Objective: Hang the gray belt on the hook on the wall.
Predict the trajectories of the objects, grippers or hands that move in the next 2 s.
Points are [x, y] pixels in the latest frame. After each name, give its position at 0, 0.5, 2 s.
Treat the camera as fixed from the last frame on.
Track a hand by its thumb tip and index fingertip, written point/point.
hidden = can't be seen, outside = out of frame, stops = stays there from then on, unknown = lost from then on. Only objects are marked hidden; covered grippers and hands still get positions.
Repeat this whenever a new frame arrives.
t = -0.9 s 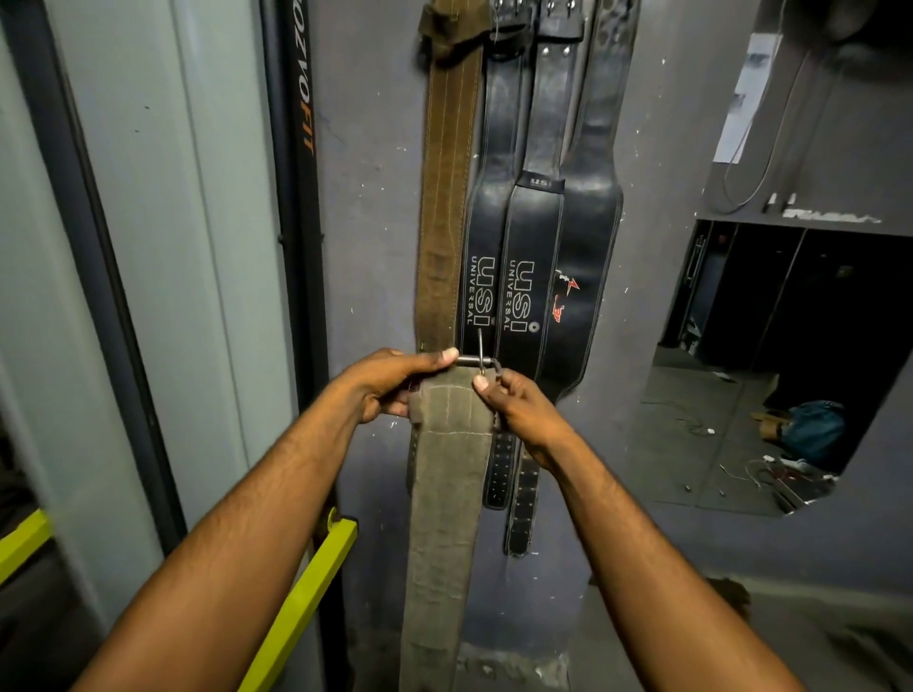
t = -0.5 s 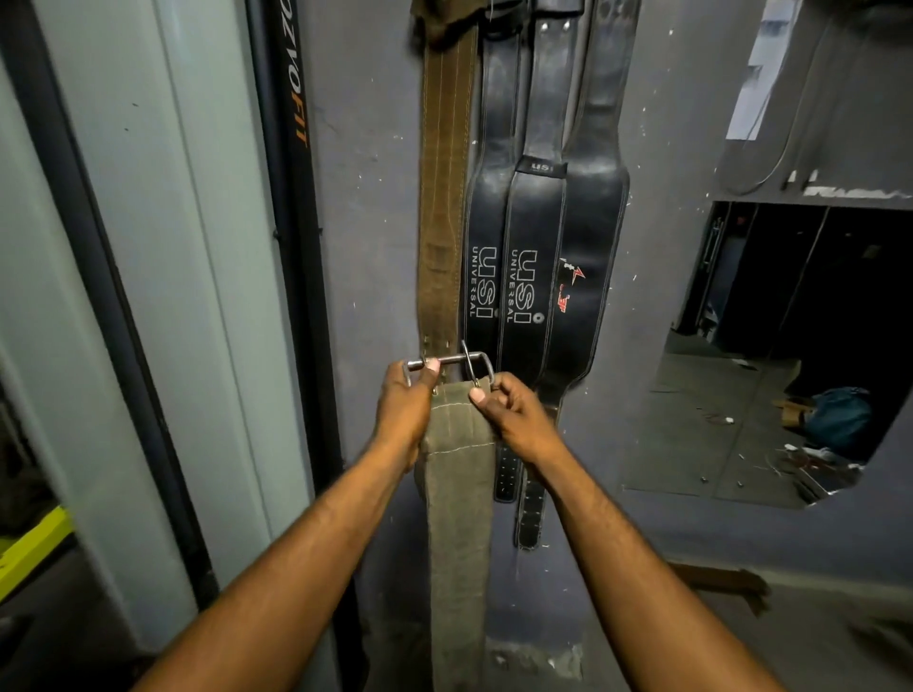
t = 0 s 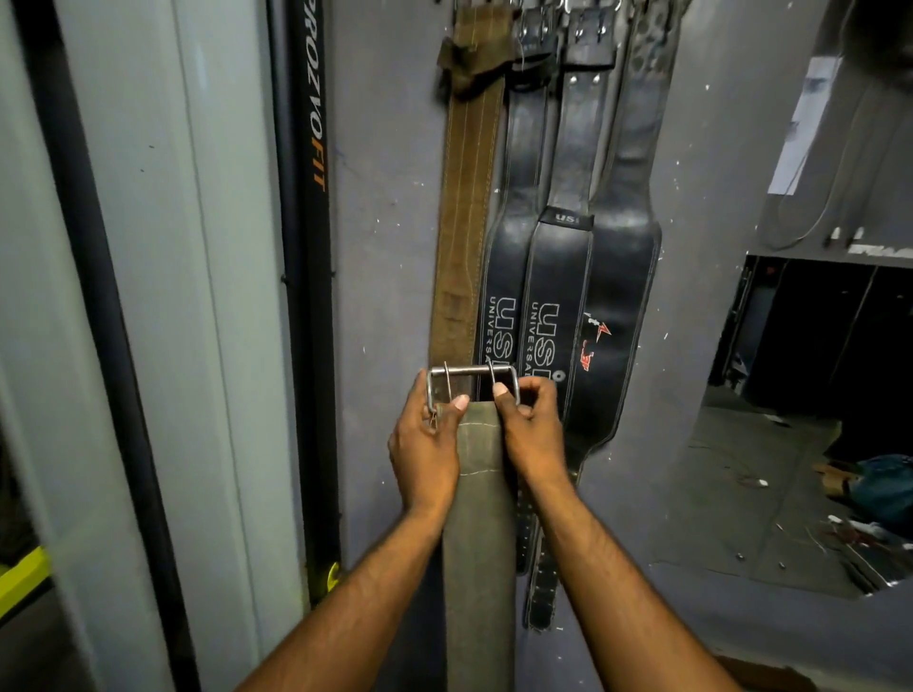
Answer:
gray fabric belt with metal buckle: [479, 535] [450, 320] [435, 206]
left hand: [464, 397]/[438, 363] [444, 188]/[420, 153] [428, 98]/[405, 81]
right hand: [500, 387]/[510, 385] [478, 185]/[508, 157] [444, 72]/[448, 39]

